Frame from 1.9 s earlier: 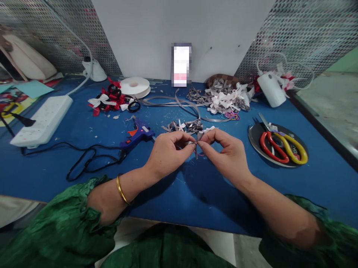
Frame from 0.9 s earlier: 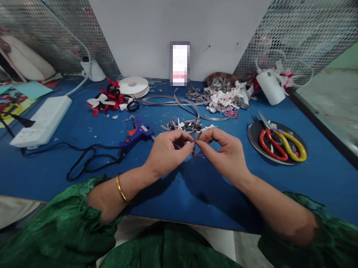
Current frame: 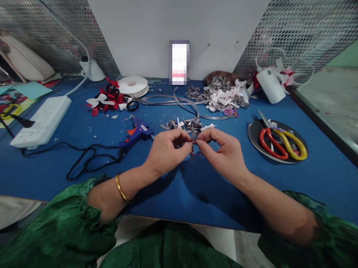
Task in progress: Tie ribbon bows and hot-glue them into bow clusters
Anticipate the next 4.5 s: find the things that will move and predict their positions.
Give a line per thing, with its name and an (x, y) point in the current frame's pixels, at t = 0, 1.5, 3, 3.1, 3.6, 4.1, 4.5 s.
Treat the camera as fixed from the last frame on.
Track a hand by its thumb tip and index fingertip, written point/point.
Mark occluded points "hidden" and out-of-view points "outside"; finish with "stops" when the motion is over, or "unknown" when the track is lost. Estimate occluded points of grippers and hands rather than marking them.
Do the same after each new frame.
small grey ribbon bow: (194, 142) (194, 141) (197, 136) (198, 136) (198, 140) (194, 141) (193, 142)

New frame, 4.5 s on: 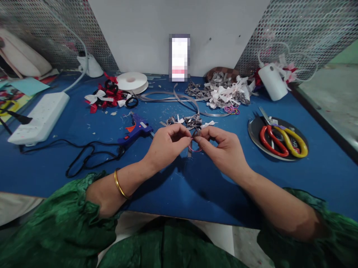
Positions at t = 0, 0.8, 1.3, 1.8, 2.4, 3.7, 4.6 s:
small grey ribbon bow: (193, 138) (194, 137) (193, 137) (197, 136) (199, 131) (200, 130) (215, 118)
pink elastic hair tie: (195, 145) (196, 144) (195, 144) (199, 140) (202, 136) (204, 135) (216, 124)
left hand: (194, 138)/(192, 139) (186, 120)/(182, 135) (192, 132)/(189, 137) (179, 114)/(177, 130) (189, 126)/(192, 121) (190, 127)/(189, 131) (180, 118)/(198, 119)
right hand: (198, 137)/(200, 145) (200, 136)/(202, 144) (199, 137)/(202, 145) (204, 133)/(206, 141) (206, 129)/(207, 136) (206, 129)/(207, 136) (220, 119)/(220, 126)

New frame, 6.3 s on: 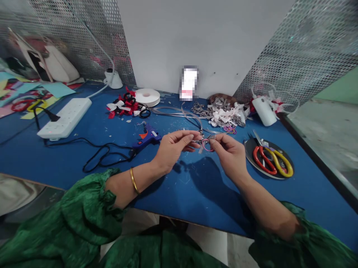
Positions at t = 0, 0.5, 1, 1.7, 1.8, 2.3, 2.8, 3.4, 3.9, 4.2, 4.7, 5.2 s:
small grey ribbon bow: (205, 141) (211, 138) (210, 139) (203, 154) (203, 156) (204, 143) (203, 144) stops
pink elastic hair tie: (208, 145) (212, 143) (211, 142) (206, 156) (205, 159) (200, 155) (196, 151) (199, 151) stops
left hand: (195, 135)/(200, 133) (197, 140)/(203, 133) (184, 126)/(205, 143) (206, 152)/(206, 152) (206, 151)/(207, 149) (206, 150)/(206, 142) (203, 146)/(200, 139) (194, 132)/(201, 139) (190, 130)/(199, 136) (189, 128)/(199, 137) (187, 127)/(197, 136) (205, 147)/(208, 148)
right hand: (211, 140)/(211, 146) (215, 137)/(214, 142) (214, 137)/(214, 143) (204, 149)/(208, 155) (203, 153)/(206, 158) (208, 141)/(206, 146) (208, 142)/(207, 148) (208, 142)/(206, 142) (207, 145)/(205, 143) (209, 141)/(206, 147) (232, 130)/(231, 139) (201, 153)/(196, 145)

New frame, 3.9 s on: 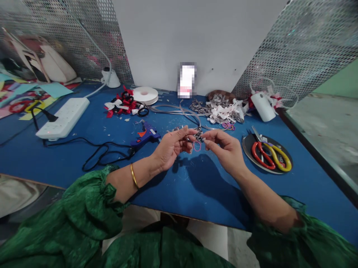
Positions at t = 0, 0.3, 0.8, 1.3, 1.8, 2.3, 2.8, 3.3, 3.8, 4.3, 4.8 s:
small grey ribbon bow: (199, 138) (199, 138) (197, 138) (199, 139) (200, 139) (200, 136) (194, 130) (191, 123) (190, 130) (189, 129) (190, 132)
pink elastic hair tie: (197, 146) (199, 145) (198, 143) (199, 145) (199, 147) (200, 145) (195, 138) (191, 132) (190, 137) stops
left hand: (188, 126)/(197, 132) (187, 125)/(197, 133) (185, 123)/(195, 132) (203, 144)/(206, 144) (198, 134)/(201, 138) (187, 124)/(199, 131) (184, 119)/(193, 123) (189, 122)/(188, 125) (190, 132)/(188, 135) (191, 128)/(188, 137) (194, 130)/(188, 137)
right hand: (205, 141)/(203, 140) (207, 137)/(205, 143) (230, 126)/(229, 135) (199, 150)/(194, 141) (250, 119)/(242, 134) (224, 126)/(222, 130) (199, 125)/(197, 126) (197, 118)/(196, 119) (192, 124)/(192, 126) stops

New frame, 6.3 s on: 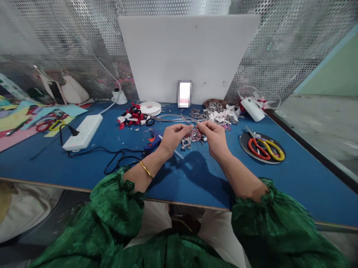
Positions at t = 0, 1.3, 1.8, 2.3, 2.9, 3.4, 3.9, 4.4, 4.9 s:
small grey ribbon bow: (195, 129) (193, 134) (188, 130) (193, 132) (194, 132) (194, 133) (201, 143) (203, 133) (226, 121)
pink elastic hair tie: (196, 136) (198, 137) (194, 137) (196, 137) (195, 138) (195, 138) (195, 146) (205, 138) (226, 126)
left hand: (195, 125)/(192, 133) (195, 131)/(195, 134) (188, 125)/(184, 127) (196, 130)/(190, 134) (196, 132)/(193, 135) (196, 133)/(193, 134) (204, 138)/(200, 143) (136, 97)/(131, 97) (196, 122)/(196, 131)
right hand: (197, 123)/(198, 130) (196, 125)/(194, 130) (197, 124)/(192, 129) (194, 127)/(195, 130) (194, 128)/(195, 131) (194, 128)/(195, 131) (203, 118)/(200, 128) (201, 123)/(201, 129) (228, 114)/(224, 119)

